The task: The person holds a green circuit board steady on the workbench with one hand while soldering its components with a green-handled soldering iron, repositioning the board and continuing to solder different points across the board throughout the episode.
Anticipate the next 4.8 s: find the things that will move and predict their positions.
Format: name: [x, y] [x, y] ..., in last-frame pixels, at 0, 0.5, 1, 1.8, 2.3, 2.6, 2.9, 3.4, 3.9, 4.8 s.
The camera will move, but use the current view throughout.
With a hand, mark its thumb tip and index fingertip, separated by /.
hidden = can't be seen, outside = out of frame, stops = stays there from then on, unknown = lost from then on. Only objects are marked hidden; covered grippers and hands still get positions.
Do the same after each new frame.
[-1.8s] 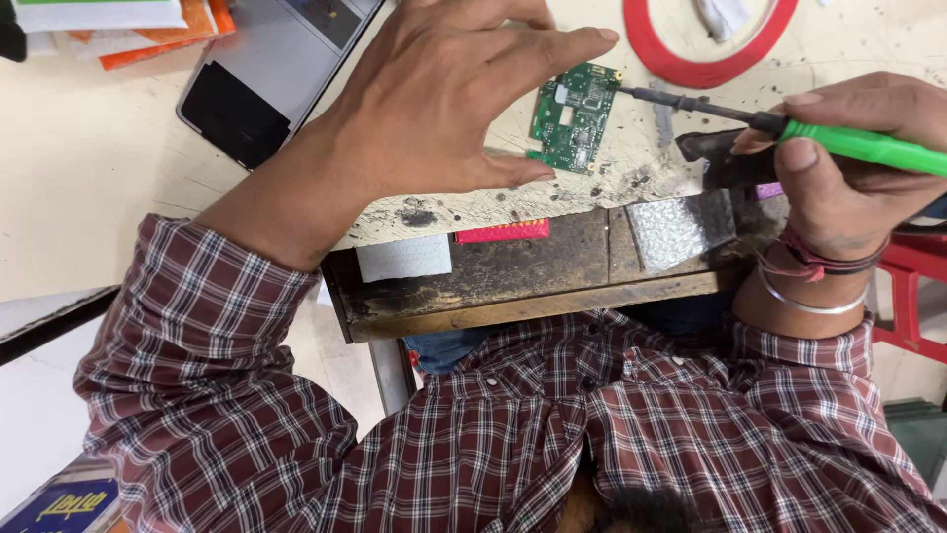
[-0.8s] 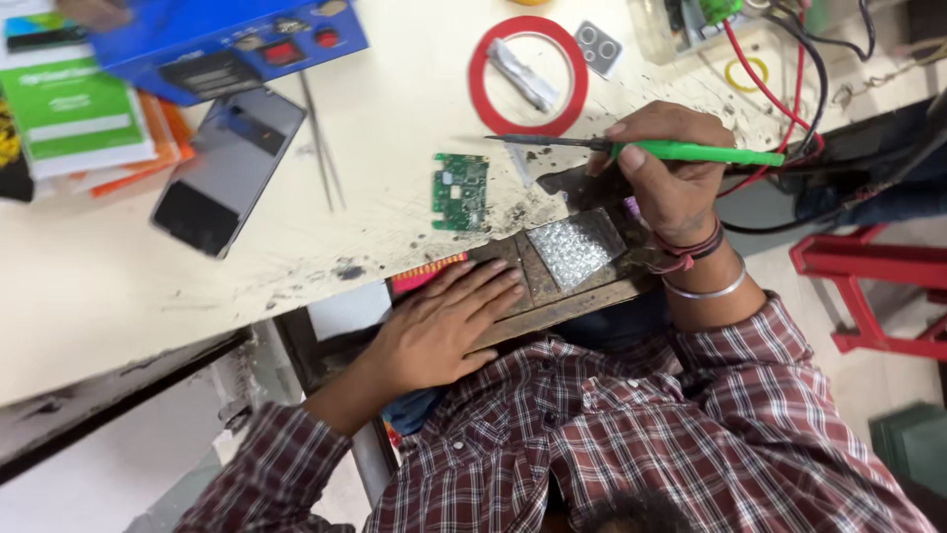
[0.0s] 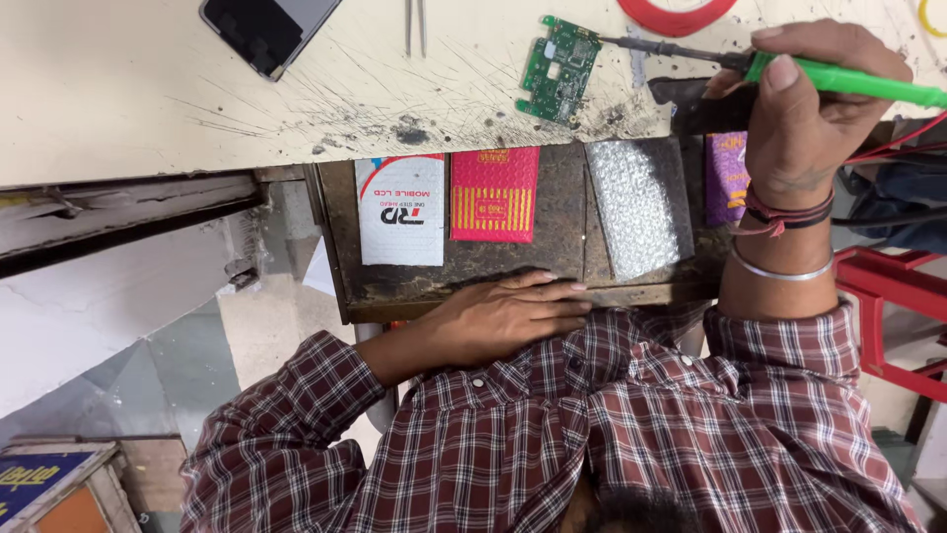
green-handled soldering iron: [772, 68] [772, 83] [758, 107] [752, 121] [751, 127] [747, 127] stops
left hand: [516, 314]/[574, 322] [532, 175]/[563, 94] [527, 132]/outside [566, 65]/[571, 5] [550, 115]/[578, 9] [549, 113]/[585, 12] [545, 127]/[583, 19] [542, 126]/[579, 24] [539, 131]/[580, 29] [535, 144]/[578, 42]
right hand: [782, 66]/[776, 48] [768, 78]/[762, 57] [750, 96]/[745, 83] [742, 119]/[746, 98] [750, 120]/[745, 106] [741, 117]/[739, 103] [742, 112]/[736, 100] [734, 111]/[730, 93] stops

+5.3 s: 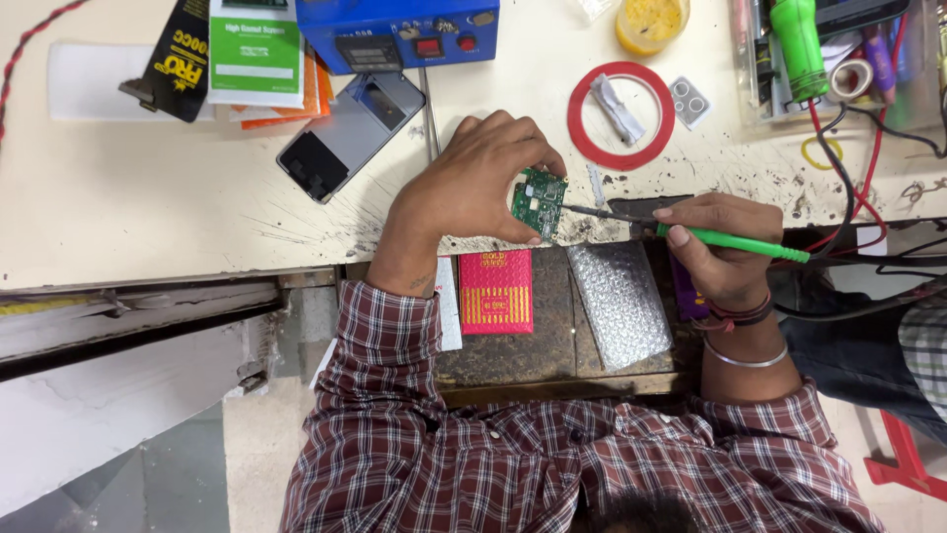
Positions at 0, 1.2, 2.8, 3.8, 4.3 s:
green-handled soldering iron: [681, 232] [691, 231] [712, 231] [703, 248] [703, 251]
green circuit board: [537, 203] [547, 210] [547, 210] [551, 224] [550, 223]
left hand: [527, 249]/[553, 178] [552, 224]/[547, 162] unknown
right hand: [672, 223]/[667, 211] [683, 224]/[682, 213] [707, 224]/[704, 217] [692, 241]/[693, 233] [693, 241]/[694, 230]

